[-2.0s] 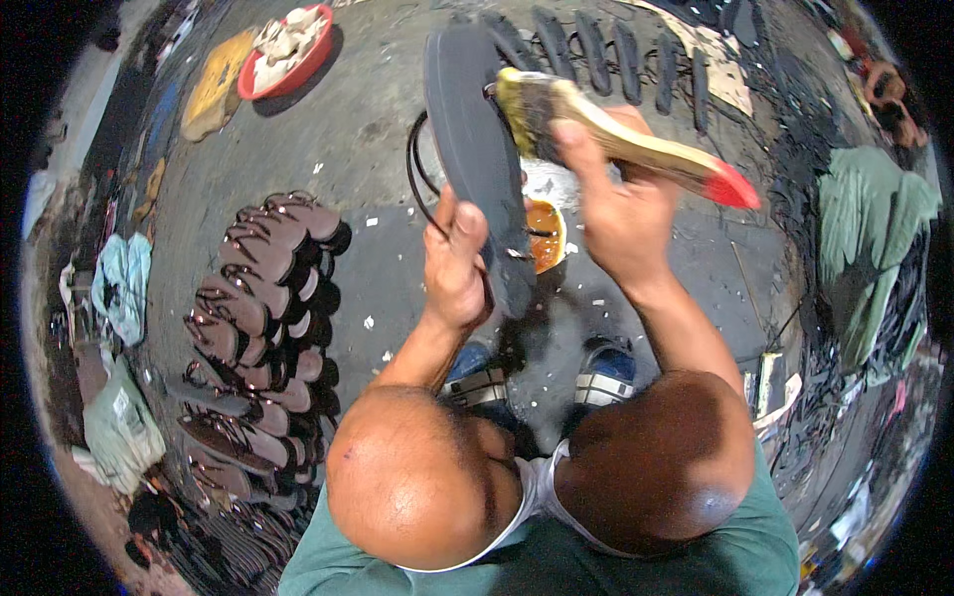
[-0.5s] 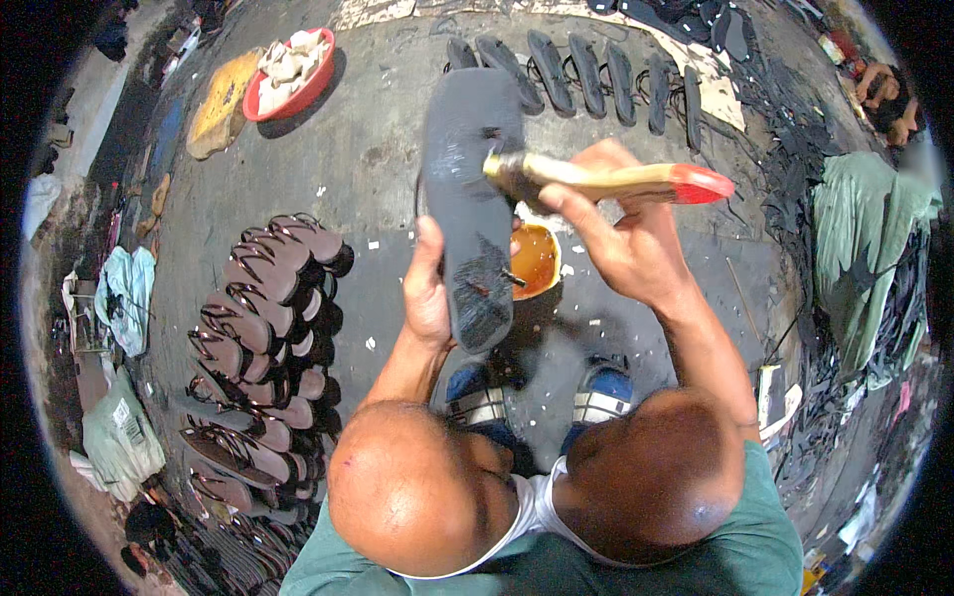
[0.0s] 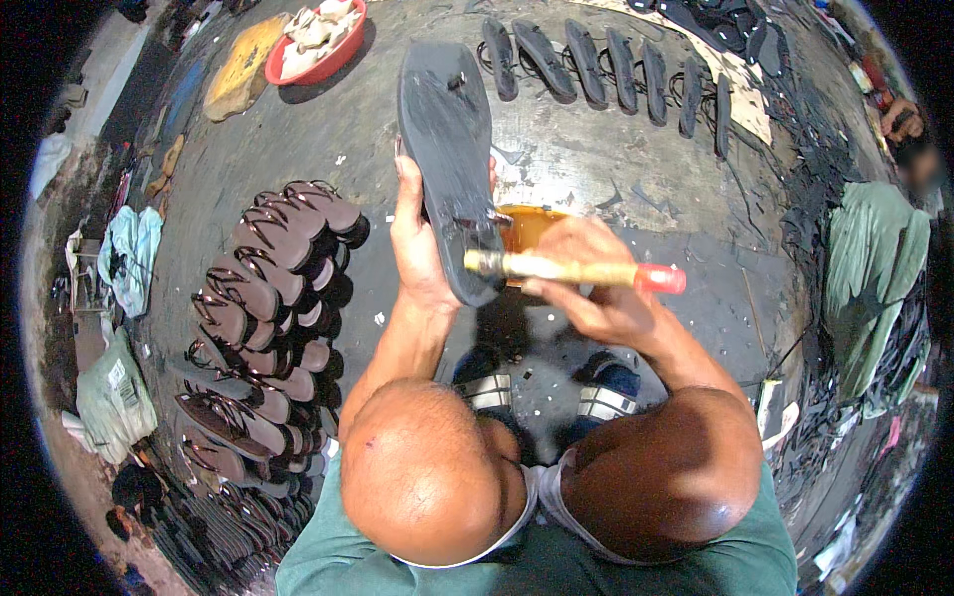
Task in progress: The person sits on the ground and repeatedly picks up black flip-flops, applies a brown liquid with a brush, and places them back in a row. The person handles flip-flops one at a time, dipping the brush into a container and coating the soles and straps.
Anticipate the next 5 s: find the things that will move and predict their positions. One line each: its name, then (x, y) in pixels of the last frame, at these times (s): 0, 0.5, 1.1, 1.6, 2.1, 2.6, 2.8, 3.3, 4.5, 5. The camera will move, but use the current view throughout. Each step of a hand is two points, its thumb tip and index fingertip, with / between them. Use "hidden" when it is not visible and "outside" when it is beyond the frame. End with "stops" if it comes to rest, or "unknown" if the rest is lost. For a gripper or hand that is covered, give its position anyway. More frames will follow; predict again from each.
wooden paintbrush with red tip: (571, 271) (617, 187) (696, 200) (690, 214) (560, 225) (599, 265) (613, 264) (632, 234) (615, 243) (625, 224)
black-soled flip-flop: (452, 171) (443, 141) (416, 177) (461, 61) stops
black-soled flip-flop: (276, 235) (276, 235) (276, 235) (276, 235) (277, 248) (259, 233) (331, 225) (386, 224) (453, 138) (435, 133)
left hand: (393, 163)/(458, 142) (390, 146)/(458, 121) (388, 211)/(419, 198) (452, 72)/(460, 83) (322, 203)/(272, 209) (274, 239)/(251, 239) (353, 270)/(332, 239) (393, 225)/(378, 216) (426, 168)/(469, 139) (400, 172)/(459, 125)
right hand: (531, 292)/(531, 270) (580, 185)/(583, 175) (686, 191)/(676, 197) (677, 209)/(670, 214) (545, 234)/(554, 221) (591, 279)/(608, 268) (601, 277)/(614, 269) (607, 241)/(604, 228) (561, 252)/(563, 234) (577, 216)/(579, 207)

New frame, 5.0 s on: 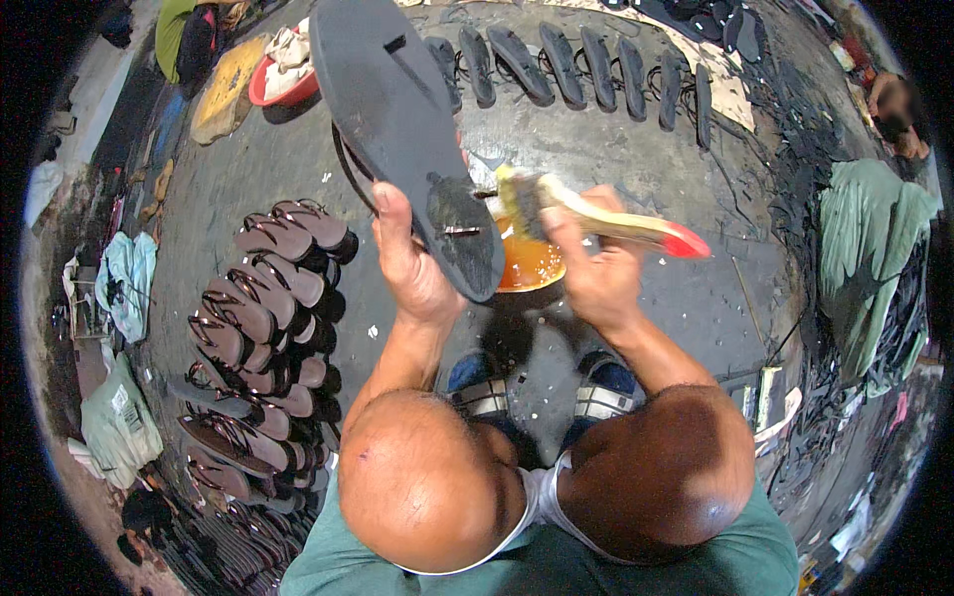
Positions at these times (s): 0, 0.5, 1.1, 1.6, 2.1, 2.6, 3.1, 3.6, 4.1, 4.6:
wooden paintbrush with red tip: (599, 218) (601, 226) (574, 289) (607, 142) (685, 96) (559, 220) (627, 223) (662, 197) (564, 246) (554, 253)
black-soled flip-flop: (402, 142) (406, 135) (411, 155) (474, 161) (508, 171) (470, 165) (398, 168) (378, 180) (398, 85) (399, 85)
black-soled flip-flop: (279, 234) (279, 234) (279, 234) (279, 234) (279, 234) (279, 234) (279, 234) (279, 234) (279, 234) (261, 241)
left hand: (368, 184)/(426, 132) (384, 166)/(431, 134) (371, 157)/(431, 134) (457, 202)/(493, 174) (420, 199)/(504, 184) (401, 176)/(483, 164) (359, 157)/(406, 141) (372, 209)/(392, 202) (392, 104)/(397, 118) (295, 234)/(248, 242)
right hand: (549, 212)/(552, 204) (559, 231)/(551, 222) (531, 325)/(523, 298) (558, 129)/(554, 124) (607, 107)/(611, 89) (519, 231)/(520, 199) (581, 243)/(579, 221) (652, 195)/(643, 194) (552, 250)/(556, 239) (555, 263)/(565, 255)

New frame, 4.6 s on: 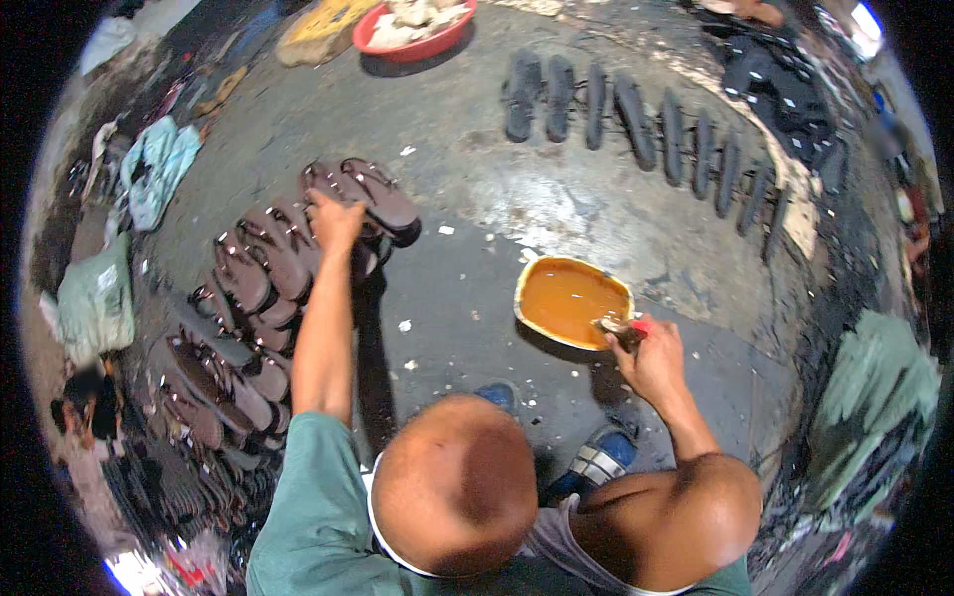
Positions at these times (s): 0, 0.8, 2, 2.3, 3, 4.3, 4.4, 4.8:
wooden paintbrush with red tip: (622, 326) (670, 355) (696, 344) (770, 325) (768, 303) (646, 332) (690, 308) (733, 305)
black-soled flip-flop: (331, 194) (482, 222) (637, 214) (664, 223) (672, 290) (592, 173) (546, 158) (486, 209)
left hand: (364, 199)/(312, 186) (477, 239)/(474, 222) (566, 208)/(607, 195) (590, 231)/(619, 210) (616, 268)/(661, 278) (533, 138)/(573, 150) (499, 139)/(535, 149) (442, 228)/(470, 227)
right hand: (619, 336)/(629, 331) (645, 358)/(642, 347) (651, 335)/(654, 318) (725, 293)/(734, 278) (730, 284)/(743, 268) (621, 341)/(626, 321) (656, 317)/(660, 298) (710, 296)/(705, 285)

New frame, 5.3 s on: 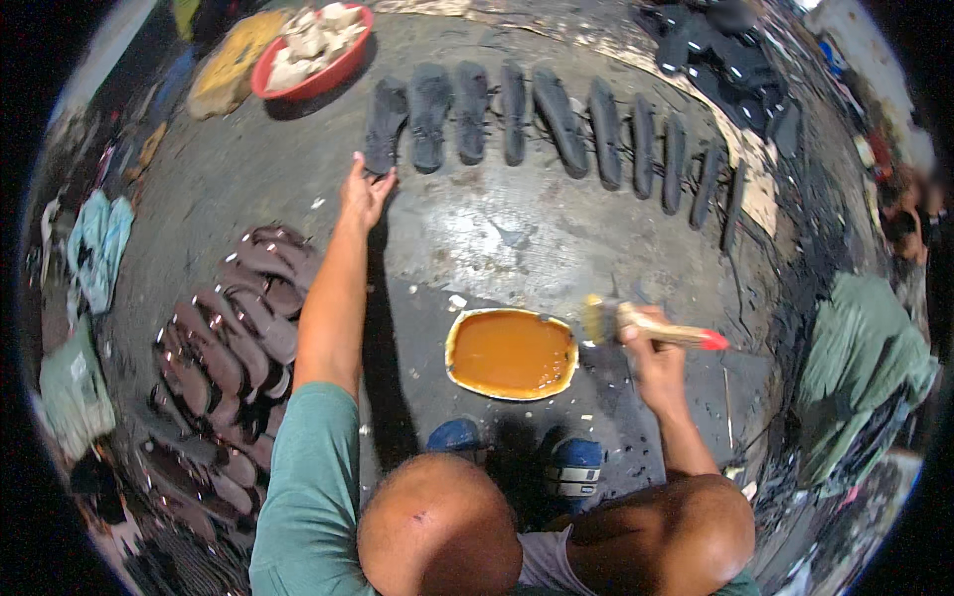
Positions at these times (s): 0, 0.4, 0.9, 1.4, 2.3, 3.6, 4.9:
wooden paintbrush with red tip: (653, 328) (544, 342) (569, 372) (585, 375) (672, 331) (657, 387) (776, 360)
black-soled flip-flop: (283, 253) (289, 257) (297, 246) (391, 281) (626, 282) (620, 346) (690, 409)
black-soled flip-flop: hidden hidden (317, 252) (373, 234) (396, 261) stops
black-soled flip-flop: hidden hidden hidden (346, 194) (345, 217) stops
left hand: (350, 155)/(370, 161) (323, 234)/(278, 223) (322, 293)/(295, 272) (398, 317)/(368, 286) (518, 245)/(567, 214) (496, 287)/(542, 215) (535, 357)/(612, 311)
right hand: (622, 329)/(622, 315) (540, 357)/(546, 342) (565, 390)/(574, 367) (572, 389)/(587, 377) (637, 339)/(618, 313) (604, 405)/(603, 386) (737, 355)/(758, 340)

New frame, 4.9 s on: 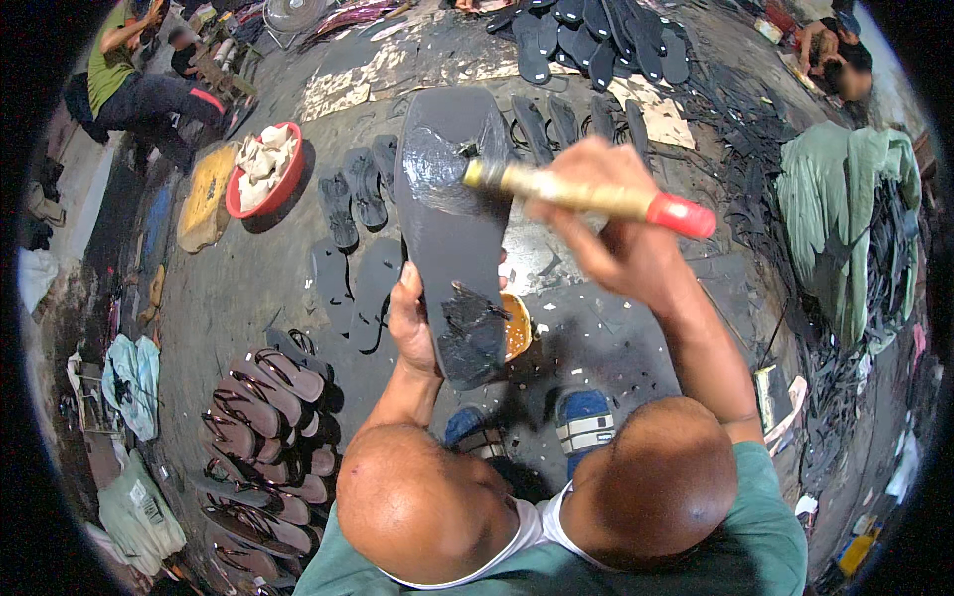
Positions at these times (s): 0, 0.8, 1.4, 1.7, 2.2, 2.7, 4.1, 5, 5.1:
wooden paintbrush with red tip: (587, 195) (598, 162) (520, 347) (635, 219) (555, 240) (683, 161) (555, 331) (548, 233) (573, 243)
black-soled flip-flop: (455, 231) (495, 248) (393, 225) (380, 214) (480, 163) (668, 129) (676, 151) stops
black-soled flip-flop: (374, 292) (374, 292) (374, 292) (374, 292) (374, 292) (385, 270) (352, 285) (408, 228) (412, 230)
left hand: (406, 268)/(472, 237) (454, 269)/(503, 255) (351, 236)/(399, 201) (356, 214)/(381, 194) (476, 182)/(476, 167) (385, 270)/(366, 262) (340, 288)/(360, 277) (380, 246)/(424, 211) (379, 242)/(430, 207)
right hand: (547, 209)/(547, 188) (531, 184)/(539, 166) (498, 361)/(487, 341) (604, 219)/(608, 203) (511, 263)/(544, 226) (662, 154)/(684, 159) (549, 344)/(561, 331) (514, 247)/(512, 237) (524, 250)/(521, 235)

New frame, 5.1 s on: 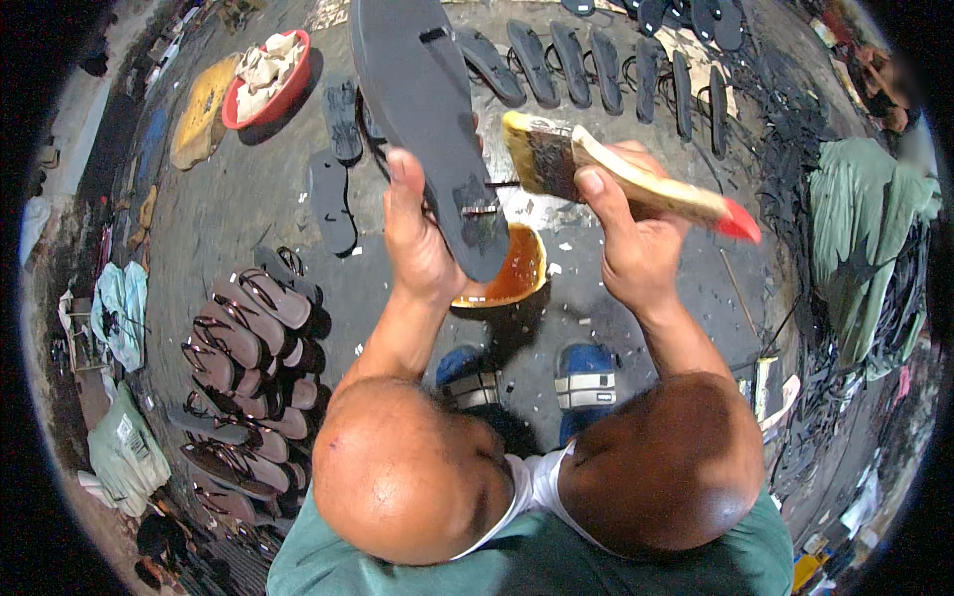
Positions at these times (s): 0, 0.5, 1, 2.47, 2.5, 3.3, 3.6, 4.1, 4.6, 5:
wooden paintbrush with red tip: (626, 177) (606, 208) (577, 211) (660, 131) (660, 130) (671, 182) (574, 210) (756, 240) (705, 199) (517, 245)
black-soled flip-flop: (429, 131) (404, 121) (421, 128) (505, 157) (514, 171) (383, 130) (492, 107) (755, 172) (714, 191) (714, 191)
black-soled flip-flop: (331, 201) (331, 201) (331, 201) (331, 201) (331, 201) (331, 201) (331, 201) (331, 201) (339, 208) (409, 216)
left hand: (384, 145)/(452, 110) (361, 155)/(411, 101) (356, 129)/(433, 100) (425, 164)/(508, 158) (431, 167)/(514, 164) (328, 135)/(384, 99) (442, 121)/(466, 107) (345, 217)/(302, 220) (338, 263)/(321, 247) (410, 255)/(381, 230)
right hand: (566, 175)/(563, 157) (538, 222)/(535, 202) (523, 222)/(518, 200) (577, 143)/(581, 117) (571, 144)/(577, 116) (632, 189)/(633, 161) (533, 222)/(559, 177) (730, 210)/(749, 221) (690, 203)/(692, 191) (515, 248)/(525, 236)

